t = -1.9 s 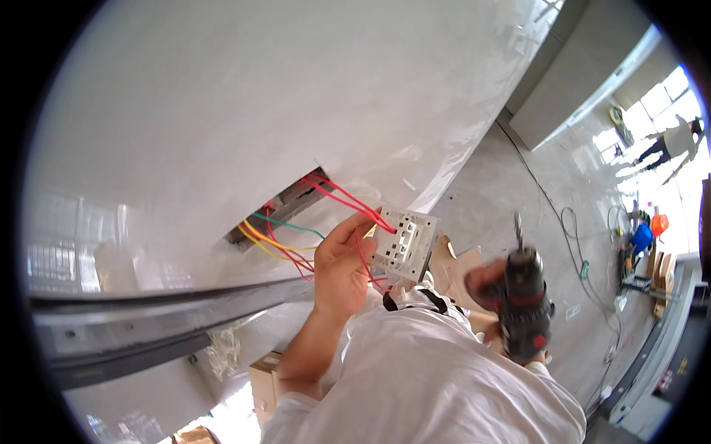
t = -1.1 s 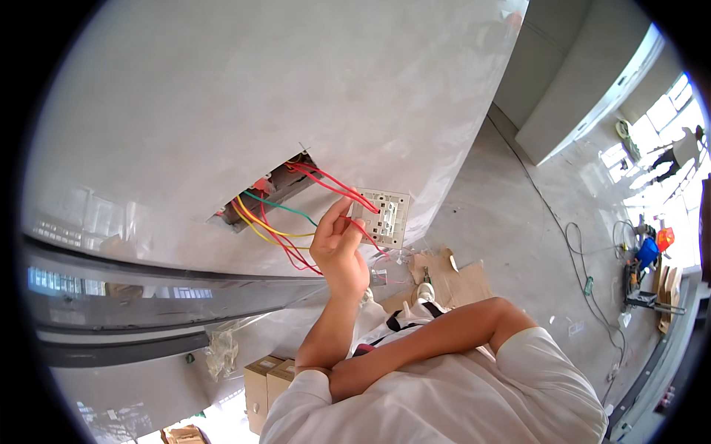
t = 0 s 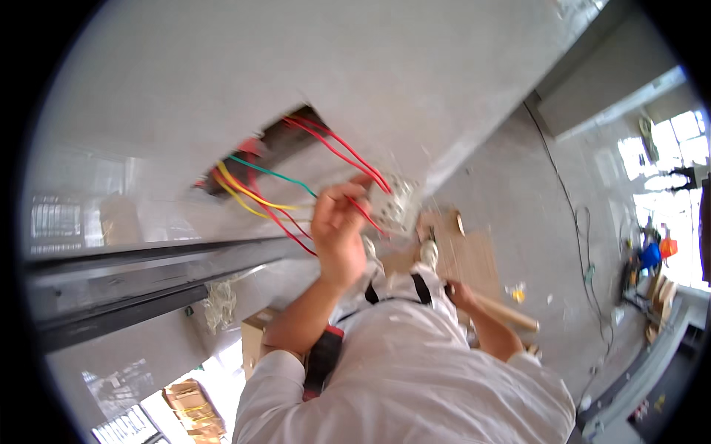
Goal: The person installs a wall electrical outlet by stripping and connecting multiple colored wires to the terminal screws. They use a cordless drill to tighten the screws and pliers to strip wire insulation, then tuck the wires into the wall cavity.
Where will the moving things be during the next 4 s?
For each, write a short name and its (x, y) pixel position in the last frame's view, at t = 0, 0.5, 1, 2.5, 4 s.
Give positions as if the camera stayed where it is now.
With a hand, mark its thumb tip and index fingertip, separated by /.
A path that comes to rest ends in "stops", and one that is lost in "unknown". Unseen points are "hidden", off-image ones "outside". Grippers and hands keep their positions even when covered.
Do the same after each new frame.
black and red cordless drill: (323, 359) (354, 351) (364, 369) hidden (386, 412)
green-handled pliers: (431, 233) (431, 233) (431, 233) (443, 247) (411, 260)
loose red wire: (369, 218) (362, 231) (338, 232) (435, 294) (397, 371)
left hand: (360, 208)/(357, 188) (342, 209)/(339, 189) (322, 219)/(312, 204) (410, 304)/(419, 293) (425, 328)/(409, 312)
right hand: (445, 290)/(442, 281) (454, 278)/(450, 273) (433, 250)/(430, 241) (447, 255)/(449, 255) (412, 287)/(420, 251)

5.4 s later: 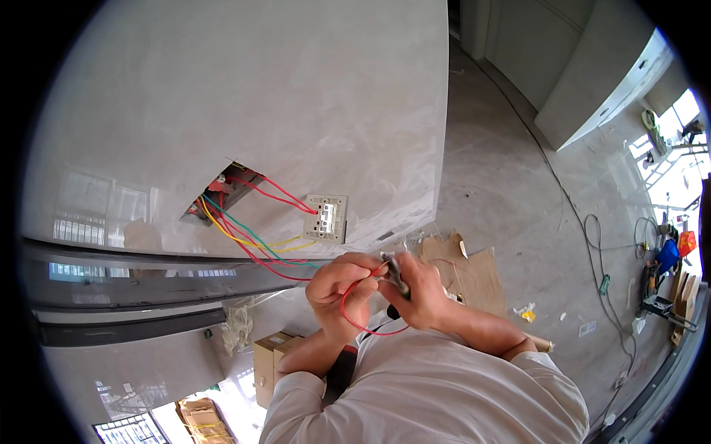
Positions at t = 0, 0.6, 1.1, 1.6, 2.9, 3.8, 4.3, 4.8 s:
white square outlet panel: (325, 218) (325, 218) (325, 218) (325, 218) (323, 218) (340, 221) (333, 223) (333, 225)
black and red cordless drill: (341, 372) (349, 372) (345, 371) (286, 378) (436, 242) (402, 250) (396, 256) (392, 255)
green-handled pliers: (394, 274) (480, 297) (457, 307) hidden hidden hidden hidden hidden
loose red wire: (351, 323) (311, 322) (323, 322) (282, 314) (302, 277) (306, 267) (303, 267) (300, 264)
left hand: (372, 285)/(361, 273) (279, 273)/(275, 263) (302, 277)/(288, 272) (277, 270)/(263, 267) (315, 249)/(302, 237) (323, 241)/(313, 228) (319, 239)/(310, 228) (315, 232)/(310, 226)
right hand: (382, 283)/(388, 267) (475, 302)/(472, 294) (452, 305)/(444, 300) (412, 270)/(404, 262) (402, 255)/(410, 227) (355, 259)/(366, 226) (346, 261)/(353, 223) (339, 261)/(354, 214)

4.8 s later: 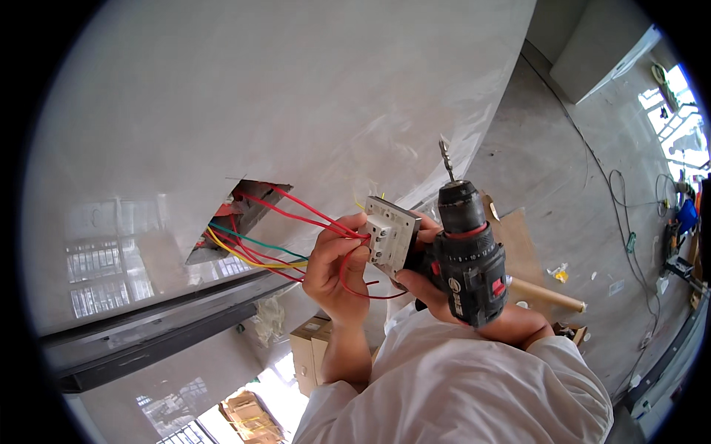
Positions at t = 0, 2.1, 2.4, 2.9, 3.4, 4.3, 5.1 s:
white square outlet panel: (388, 235) (379, 228) (383, 230) (377, 220) stops
black and red cordless drill: (467, 264) (435, 250) (443, 238) (395, 368) (380, 384) (415, 401) (415, 407)
loose red wire: (353, 292) (358, 292) (347, 292) (351, 282) (357, 283) (395, 339) (432, 331)
left hand: (365, 246)/(357, 240) (359, 243)/(351, 239) (348, 246)/(340, 237) (347, 235)/(337, 227) (349, 238)/(338, 233) (376, 307)/(369, 285) (438, 286)/(428, 273)
right hand: (400, 277)/(412, 216) (388, 264)/(406, 228) (396, 263)/(405, 239) (419, 362)/(401, 353) (390, 393)/(386, 385) (495, 274)/(493, 270) (507, 222)/(496, 204)

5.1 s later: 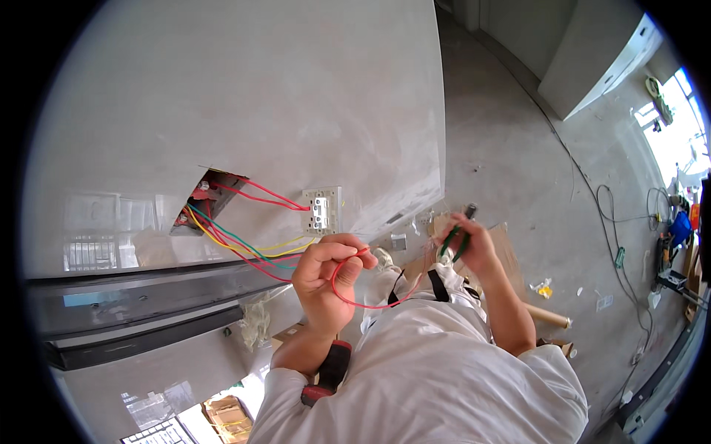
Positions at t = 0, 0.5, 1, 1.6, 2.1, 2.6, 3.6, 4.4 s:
black and red cordless drill: (331, 372) (329, 374) (331, 371) (334, 372) (336, 372) (355, 361) (301, 361) (308, 361)
green-handled pliers: (459, 232) (384, 253) (389, 247) (388, 248) (389, 250) (494, 260) hidden hidden
loose red wire: (350, 303) (340, 307) (349, 307) (351, 308) (353, 308) (323, 308) (296, 289) (314, 262)
left hand: (355, 263)/(349, 252) (348, 273)/(337, 260) (363, 269)/(350, 264) (362, 274)/(352, 265) (362, 273)/(354, 265) (305, 277)/(301, 266) (291, 255)/(279, 249) (312, 231)/(303, 224)
right hand: (462, 226)/(455, 211) (377, 263)/(375, 234) (384, 259)/(382, 212) (382, 260)/(383, 218) (380, 258)/(386, 228) (481, 258)/(478, 254) (457, 262)/(456, 256) (356, 241)/(354, 188)

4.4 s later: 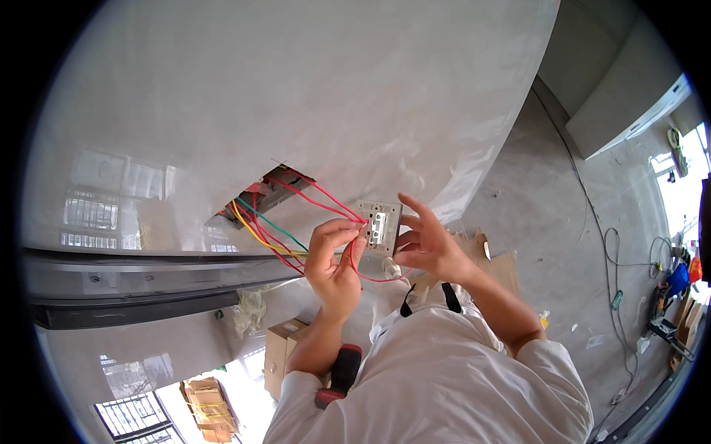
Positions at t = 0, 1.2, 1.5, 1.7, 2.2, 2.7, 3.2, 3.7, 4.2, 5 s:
white square outlet panel: (379, 228) (385, 230) (384, 232) (384, 228) (376, 233) (377, 234) (384, 239) (384, 242) stops
black and red cordless drill: (342, 374) (340, 372) (335, 370) (328, 364) (321, 366) (325, 368) (335, 374) (340, 381) (348, 383) (346, 379)
loose red wire: (361, 274) (362, 284) (351, 292) (347, 298) (356, 291) (354, 288) (345, 289) (341, 287) (332, 290) (330, 293)
left hand: (363, 241)/(357, 233) (364, 250)/(360, 240) (364, 254)/(356, 244) (363, 259)/(351, 248) (367, 253)/(357, 245) (368, 245)/(355, 235) (367, 244)/(355, 236) (364, 242)/(355, 234) (353, 247)/(347, 232) (350, 252)/(341, 237)
right hand: (401, 256)/(404, 202) (393, 272)/(409, 197) (407, 266)/(416, 190) (420, 260)/(421, 181) (421, 261)/(420, 178) (414, 266)/(418, 183) (402, 274)/(419, 188) (397, 278)/(415, 193) (394, 284)/(413, 197) (392, 286)/(409, 198)

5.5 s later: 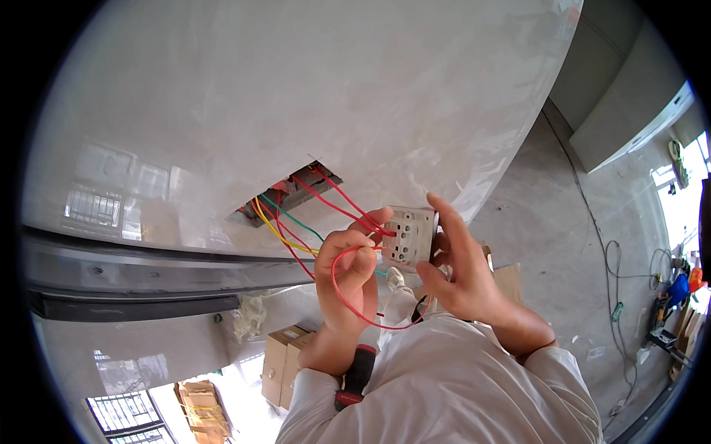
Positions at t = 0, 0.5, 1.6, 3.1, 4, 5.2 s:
white square outlet panel: (409, 238) (400, 241) (403, 249) (442, 224) (433, 225) (425, 234)
black and red cordless drill: (357, 375) (351, 374) (337, 375) (317, 318) (316, 327) (328, 345)
loose red wire: (345, 302) (346, 297) (363, 281) (348, 259) (376, 284) (377, 282)
pair of red wires: (343, 202) (337, 202) (334, 195) (341, 186) (359, 198) (359, 198)
left hand: (371, 254)/(369, 240) (370, 250)/(373, 238) (380, 233)/(379, 219) (375, 230)/(382, 217) (393, 268)/(376, 251) (396, 255)/(387, 241)
right hand: (420, 268)/(434, 198) (404, 250)/(407, 243) (417, 235)/(413, 224) (425, 272)/(449, 189) (428, 276)/(441, 188) (414, 278)/(432, 200)

